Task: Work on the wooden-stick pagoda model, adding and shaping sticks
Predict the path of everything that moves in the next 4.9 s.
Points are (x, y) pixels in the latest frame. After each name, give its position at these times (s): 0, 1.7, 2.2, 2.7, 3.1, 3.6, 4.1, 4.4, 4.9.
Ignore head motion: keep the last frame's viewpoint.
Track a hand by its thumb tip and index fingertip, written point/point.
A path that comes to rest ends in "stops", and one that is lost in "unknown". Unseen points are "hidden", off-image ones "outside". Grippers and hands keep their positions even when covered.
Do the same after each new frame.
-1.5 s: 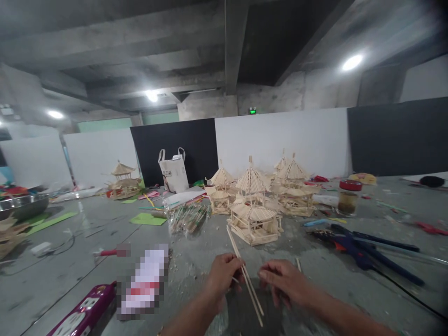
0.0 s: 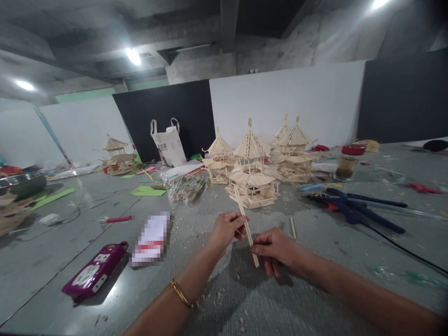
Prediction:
pair of long wooden sticks: (246, 227) (207, 193) stops
short wooden stick: (293, 228) (293, 228) (293, 228) (293, 228) (293, 228) (294, 224) (338, 230) (348, 236) (348, 236)
wooden-stick pagoda model: (252, 173) (249, 174) (247, 174) (247, 179) (251, 195) (249, 196) (251, 196) stops
left hand: (247, 216)/(249, 221) (227, 190)/(225, 189) unknown
right hand: (248, 251)/(256, 260) (274, 198)/(275, 194) (268, 196)/(266, 197) unknown

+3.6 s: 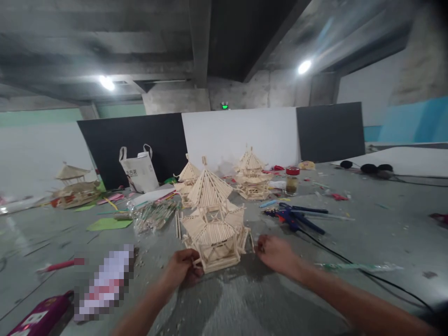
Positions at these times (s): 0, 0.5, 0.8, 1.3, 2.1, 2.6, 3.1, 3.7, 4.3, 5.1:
short wooden stick: (252, 243) (281, 244) (284, 249) stops
right hand: (256, 248)/(260, 251) (287, 252)/(293, 255) (291, 241)/(291, 245) (256, 209)/(252, 206) (253, 214)/(251, 210) (249, 219)/(246, 218) (251, 231)/(247, 229) (246, 239)/(242, 239) (251, 192)/(249, 190) (246, 237)/(245, 241)

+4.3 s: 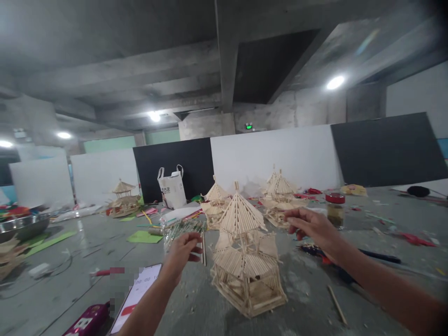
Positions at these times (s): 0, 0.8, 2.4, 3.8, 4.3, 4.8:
wooden-stick pagoda model: (244, 256) (246, 252) (251, 228) (254, 230) (239, 244) (223, 250)
left hand: (201, 241)/(201, 237) (218, 268)/(222, 257) (232, 227)/(232, 227) (251, 257)/(252, 256) (225, 279)/(225, 282) (199, 280)/(200, 282)
right hand: (288, 221)/(285, 219) (282, 275)/(281, 281) (271, 233)/(269, 240) (284, 256)/(278, 244) (264, 289)/(258, 276) (255, 287)/(255, 294)

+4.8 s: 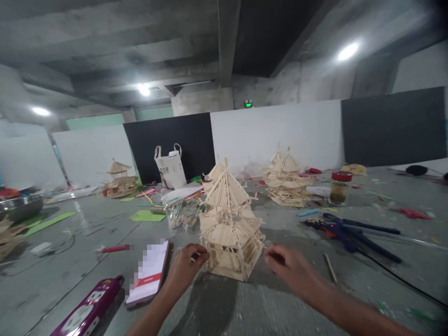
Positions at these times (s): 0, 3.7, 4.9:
wooden-stick pagoda model: (230, 226) (234, 225) (249, 235)
left hand: (207, 254)/(208, 256) (215, 257)/(214, 261) unknown
right hand: (265, 258)/(265, 265) (273, 262)/(270, 262) (277, 254)/(288, 256)

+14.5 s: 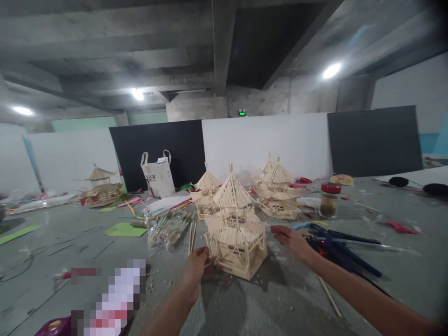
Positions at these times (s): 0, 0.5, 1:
left hand: (208, 246)/(211, 248) (209, 251)/(210, 249) (212, 230)/(214, 234)
right hand: (272, 233)/(270, 230) (252, 213)/(259, 221) (272, 225)/(280, 237)

